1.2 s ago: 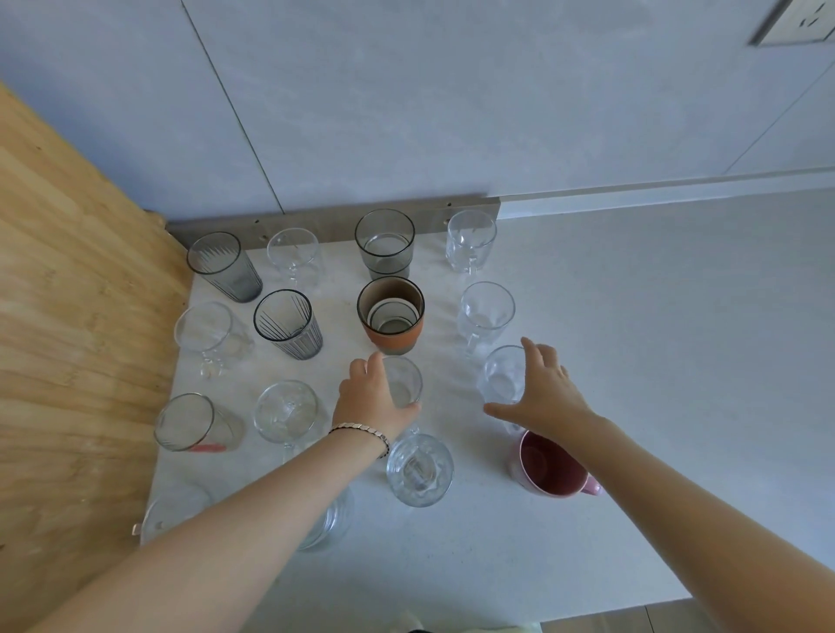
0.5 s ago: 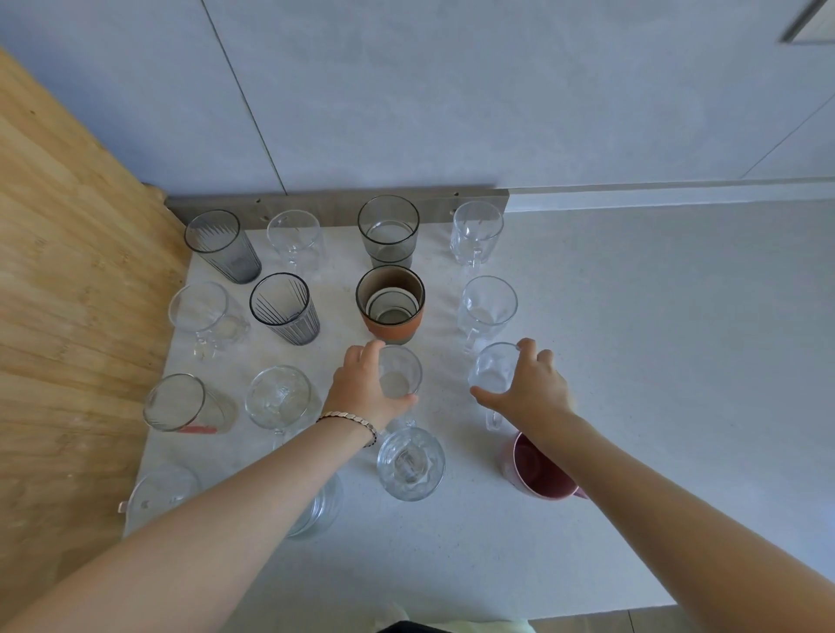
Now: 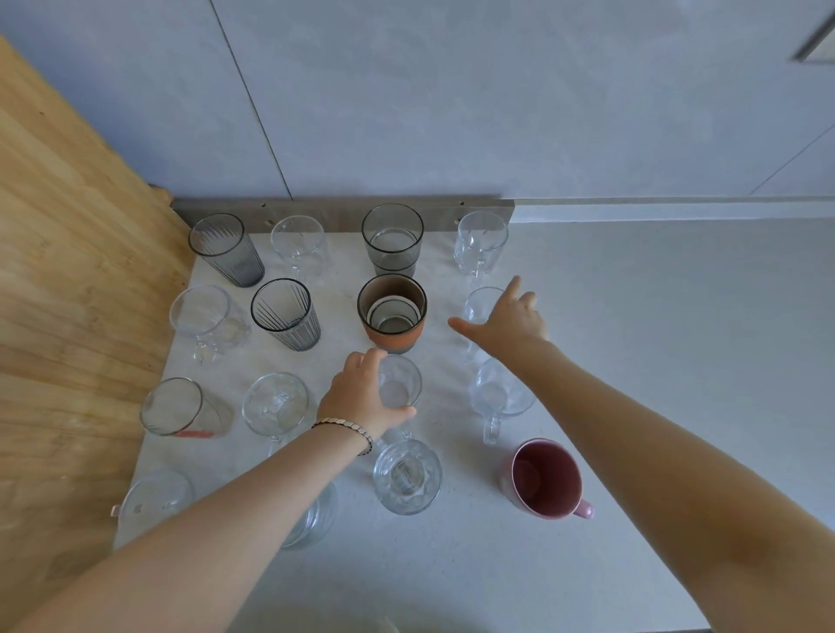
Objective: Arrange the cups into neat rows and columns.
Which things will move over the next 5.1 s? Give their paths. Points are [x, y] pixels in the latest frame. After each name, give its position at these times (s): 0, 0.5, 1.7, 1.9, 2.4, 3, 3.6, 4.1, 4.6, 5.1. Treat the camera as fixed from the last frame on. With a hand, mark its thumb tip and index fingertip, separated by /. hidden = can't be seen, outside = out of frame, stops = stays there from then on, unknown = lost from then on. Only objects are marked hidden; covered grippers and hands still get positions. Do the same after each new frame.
clear glass mug: [157, 504] [157, 504] [157, 504] [157, 504] [156, 525] [164, 531] stops
clear glass mug with printed logo: [311, 516] [311, 516] [311, 516] [311, 516] [279, 537] [253, 542] [263, 554] stops
thick clear glass cup: [407, 475] [407, 475] [407, 475] [407, 475] [407, 475] [407, 475] [407, 475] [408, 475] [397, 514] [401, 512]
pink ceramic mug: [544, 478] [544, 478] [544, 478] [544, 478] [544, 478] [544, 478] [544, 478] [536, 478] [523, 519] [514, 508]
left hand: [416, 409]/[386, 354] [416, 408]/[386, 351] [172, 486]/[166, 450] [173, 528]/[135, 447] [187, 540]/[126, 499] [185, 553]/[147, 497] [261, 532]/[263, 461] [382, 501]/[425, 434] [439, 535]/[376, 486] [440, 531]/[374, 486]
right hand: [452, 320]/[518, 276] [472, 327]/[495, 273] [336, 468]/[354, 406] [239, 558]/[275, 453] [230, 605]/[257, 480] [223, 585]/[253, 494] [367, 537]/[368, 498] [524, 520]/[546, 436] [501, 566]/[541, 481] [475, 547]/[536, 471]

